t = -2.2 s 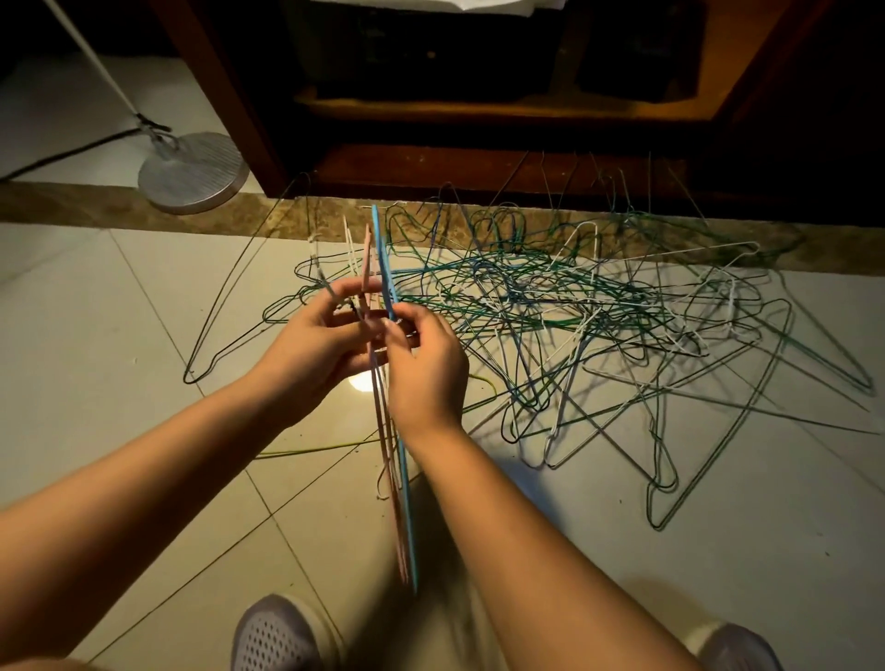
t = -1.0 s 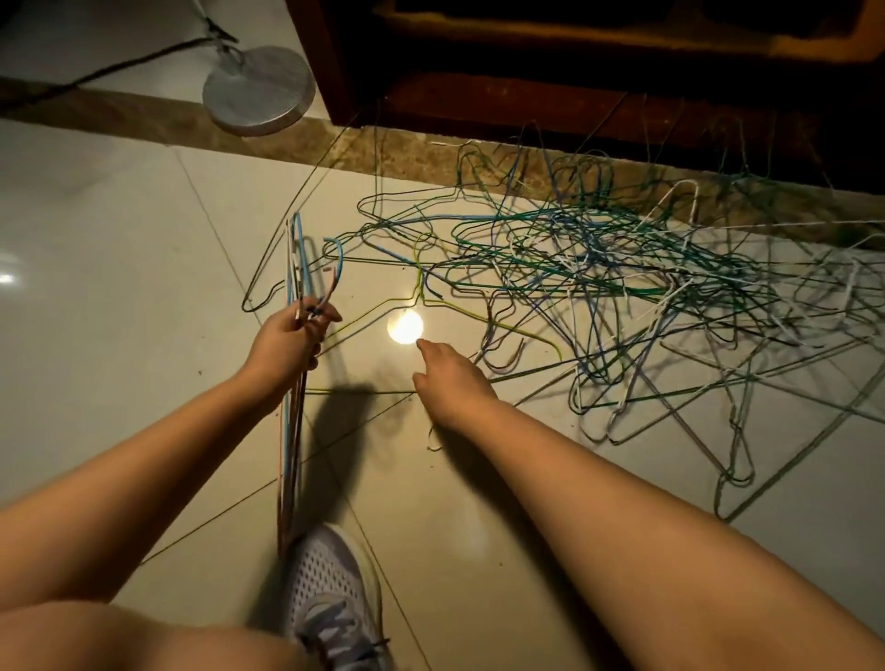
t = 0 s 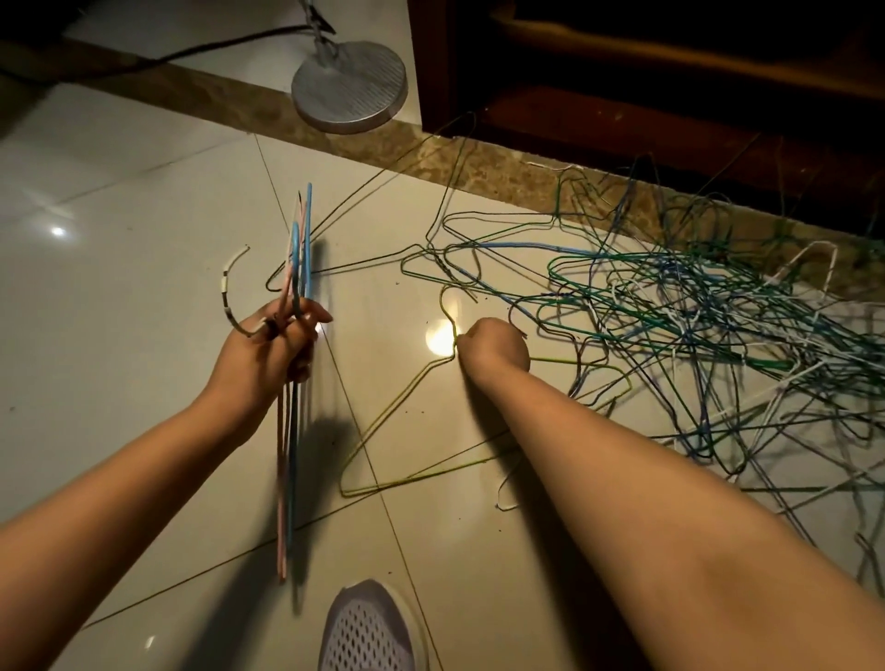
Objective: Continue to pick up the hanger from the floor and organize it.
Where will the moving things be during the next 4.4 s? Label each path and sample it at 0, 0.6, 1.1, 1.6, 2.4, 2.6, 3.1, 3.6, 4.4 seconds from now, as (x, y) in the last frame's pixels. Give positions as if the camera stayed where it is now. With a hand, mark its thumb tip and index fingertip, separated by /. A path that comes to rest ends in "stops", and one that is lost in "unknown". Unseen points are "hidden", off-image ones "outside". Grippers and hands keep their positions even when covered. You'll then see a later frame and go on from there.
bunch of colored hangers: (292, 367) (271, 393) (302, 387) (463, 421) (439, 424) (398, 410) (389, 368) (423, 343) (440, 383)
yellow-green wire hanger: (463, 401) (449, 432) (439, 368) (493, 424) (465, 432) (425, 420) (404, 369) hidden hidden
left hand: (310, 311)/(332, 315) (279, 335)/(306, 332) (329, 329)/(337, 320) (499, 372)/(495, 312) (467, 359)/(478, 318) (417, 354)/(426, 324) (406, 309)/(415, 292) (444, 299)/(460, 284) (471, 325)/(488, 320)
right hand: (468, 333)/(472, 344) (421, 379)/(437, 372) (393, 309)/(381, 293) (498, 345)/(489, 317) (490, 347)/(479, 328) (509, 374)/(507, 351) (513, 366)/(526, 319) (580, 405)/(591, 352) (601, 408)/(610, 360)

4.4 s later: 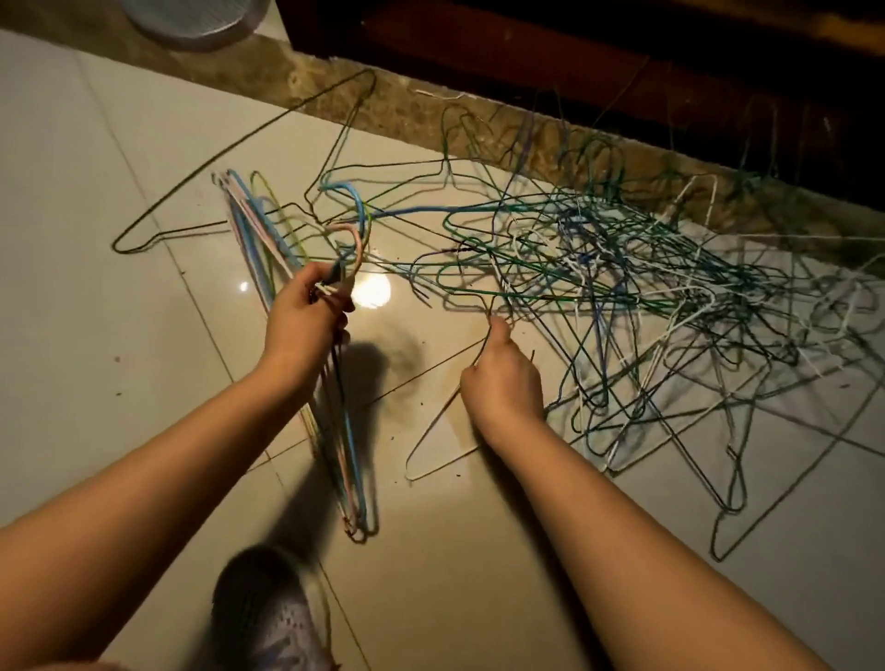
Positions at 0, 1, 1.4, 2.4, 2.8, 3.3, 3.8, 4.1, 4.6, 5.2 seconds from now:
bunch of colored hangers: (307, 346) (357, 398) (351, 396) (250, 383) (206, 399) (169, 419) (203, 394) (245, 391) (371, 336) (436, 338)
blue wire hanger with bare hook: (429, 235) (430, 243) (431, 236) (364, 252) (326, 280) (316, 272) (349, 287) (377, 235) (415, 294) (458, 312)
tangled pile of wire hangers: (622, 277) (628, 283) (631, 272) (640, 272) (622, 264) (653, 275) stops
left hand: (339, 280)/(353, 274) (410, 356)/(418, 319) (407, 354)/(413, 321) (256, 339)/(273, 295) (195, 341)/(208, 304) (100, 313)/(139, 303) (156, 284)/(186, 278) (206, 269)/(236, 264) (421, 214)/(415, 181) (523, 255)/(562, 246)
right hand: (486, 356)/(496, 307) (460, 335)/(460, 288) (463, 312)/(490, 266) (526, 280)/(521, 264) (499, 297)/(496, 256) (338, 294)/(329, 298) (349, 236)/(323, 237) (393, 226)/(364, 241) (420, 264)/(404, 257) (558, 173)/(563, 127)

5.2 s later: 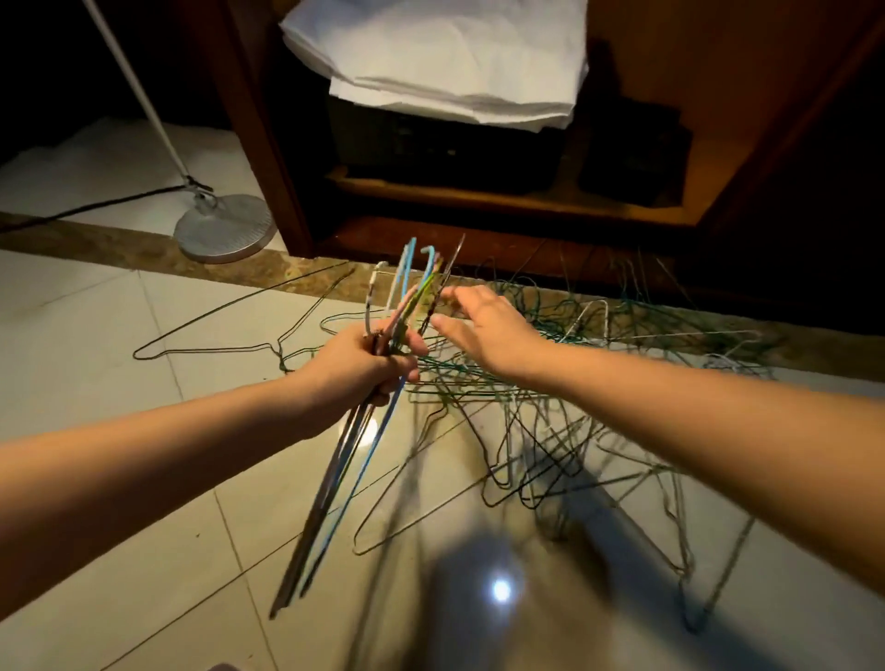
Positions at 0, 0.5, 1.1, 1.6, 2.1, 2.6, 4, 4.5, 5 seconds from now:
bunch of colored hangers: (357, 415) (480, 411) (500, 425) (464, 376) (528, 409) (538, 404) (494, 402) (463, 387) (470, 388)
blue wire hanger with bare hook: (387, 408) (491, 447) (563, 469) (679, 370) (587, 361) (548, 414) hidden hidden hidden
white wire hanger: hidden hidden hidden hidden hidden hidden (750, 367) (732, 363) (713, 357)
left hand: (409, 360)/(427, 351) (536, 370)/(553, 367) (562, 385)/(571, 378) (497, 291)/(509, 293) (556, 315)/(566, 300) (577, 327)/(594, 318) (547, 316)/(560, 333) (523, 326)/(525, 331) (530, 368)/(528, 358)
right hand: (430, 313)/(438, 288) (570, 336)/(578, 328) (605, 373)/(610, 399) (739, 270)/(721, 310) (612, 311)/(603, 323) (608, 350)/(593, 320) (750, 370)/(753, 382) (742, 352)/(746, 364) (699, 380)/(694, 387)

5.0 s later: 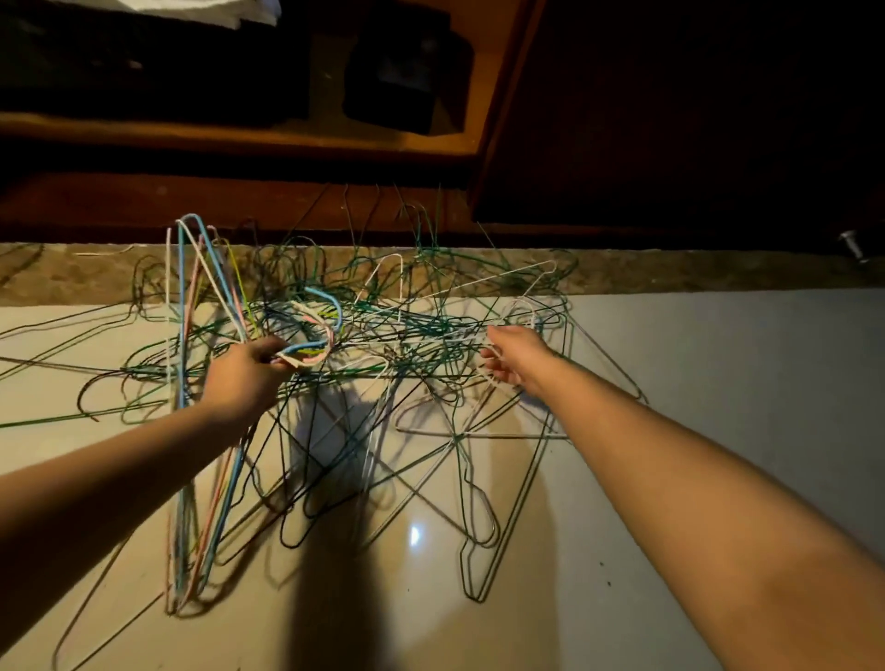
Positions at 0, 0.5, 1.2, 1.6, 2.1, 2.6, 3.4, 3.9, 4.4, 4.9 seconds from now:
bunch of colored hangers: (207, 401) (218, 405) (215, 415) (180, 436) (152, 426) (141, 426) (170, 442) (163, 442) (149, 446) (145, 458)
tangled pile of wire hangers: (366, 353) (366, 353) (366, 353) (367, 350) (353, 350) (342, 348) (350, 351) (349, 356) (347, 350) (338, 358)
left hand: (291, 357)/(293, 343) (316, 373)/(311, 358) (312, 378)/(308, 360) (281, 403)/(296, 393) (229, 384)/(250, 374) (224, 373)/(238, 360) (253, 370)/(255, 364) (252, 383)/(253, 368) (239, 380)/(234, 357) (238, 384)/(228, 368)
right hand: (487, 330)/(482, 339) (475, 339)/(476, 332) (461, 327)/(477, 296) (419, 351)/(412, 339) (387, 372)/(429, 352) (385, 368)/(446, 322) (434, 342)/(437, 344) (447, 372)/(446, 372) (458, 357)/(454, 352) (420, 380)/(438, 358)

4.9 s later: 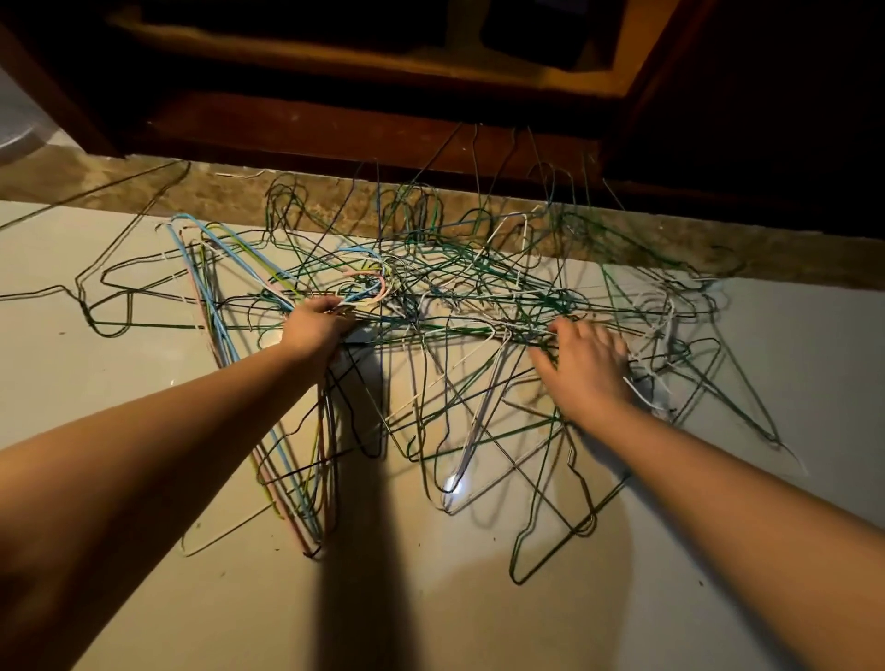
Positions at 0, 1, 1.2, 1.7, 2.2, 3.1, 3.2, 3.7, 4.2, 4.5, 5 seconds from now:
bunch of colored hangers: (271, 371) (263, 375) (250, 381) (171, 347) (289, 330) (405, 303) (408, 297) (410, 290) (400, 292) (405, 298) (413, 310)
tangled pile of wire hangers: (456, 304) (455, 313) (449, 312) (440, 313) (461, 308) (480, 316) stops
white wire hanger: (629, 268) (629, 268) (629, 268) (629, 268) (629, 268) (629, 268) (639, 338) (671, 341) (664, 334) (679, 304) (653, 295)
left hand: (354, 317)/(345, 300) (337, 322)/(335, 302) (317, 325)/(320, 309) (241, 315)/(259, 292) (348, 327)/(372, 308) (458, 305)/(484, 286) (457, 302)/(483, 282) (455, 298)/(483, 275) (446, 297)/(475, 272) (447, 305)/(477, 278) (449, 319)/(483, 293)
right hand: (531, 340)/(551, 320) (537, 343)/(556, 340) (533, 333)/(549, 328) (480, 376)/(476, 352) (584, 398)/(591, 374) (622, 373)/(660, 342) (645, 364)/(646, 352) (664, 393)/(659, 371) (641, 418)/(643, 380) (656, 397)/(653, 396) (659, 377)/(642, 411)

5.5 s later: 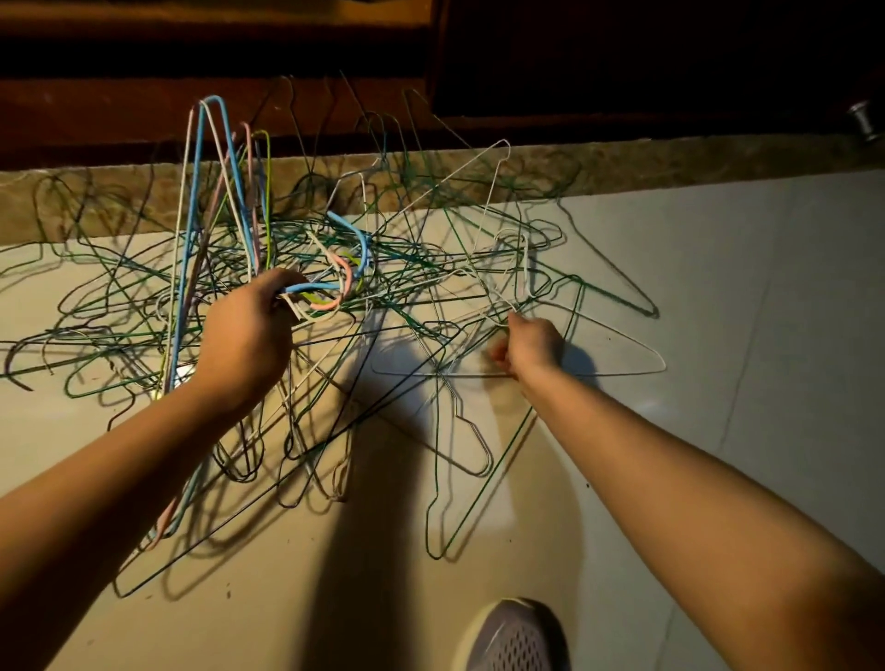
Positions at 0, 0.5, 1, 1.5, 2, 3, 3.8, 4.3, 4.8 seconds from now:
bunch of colored hangers: (214, 307) (206, 311) (197, 312) (192, 309) (184, 317) (178, 321) (164, 318) (198, 341) (240, 330)
tangled pile of wire hangers: (311, 291) (311, 291) (311, 291) (311, 291) (311, 291) (311, 291) (310, 304) (319, 308) (319, 308)
white wire hanger: (449, 228) (447, 223) (442, 221) (454, 219) (454, 219) (446, 268) (466, 292) hidden hidden
dark green wire hanger: (553, 242) (553, 242) (553, 242) (553, 242) (572, 221) (579, 216) stops
left hand: (267, 307)/(303, 270) (255, 311)/(293, 271) (251, 308)/(285, 271) (246, 301)/(283, 261) (235, 310)/(276, 267) (221, 313)/(262, 271) (220, 316)/(241, 265) (244, 334)/(273, 286) (283, 327)/(320, 300)
right hand: (511, 313)/(496, 335) (513, 304)/(497, 336) (507, 303)/(511, 338) (568, 275)/(567, 298) (662, 291)/(634, 296) (464, 318)/(432, 279) (442, 280)/(456, 285) (535, 326)/(554, 320) (536, 308)/(536, 311)

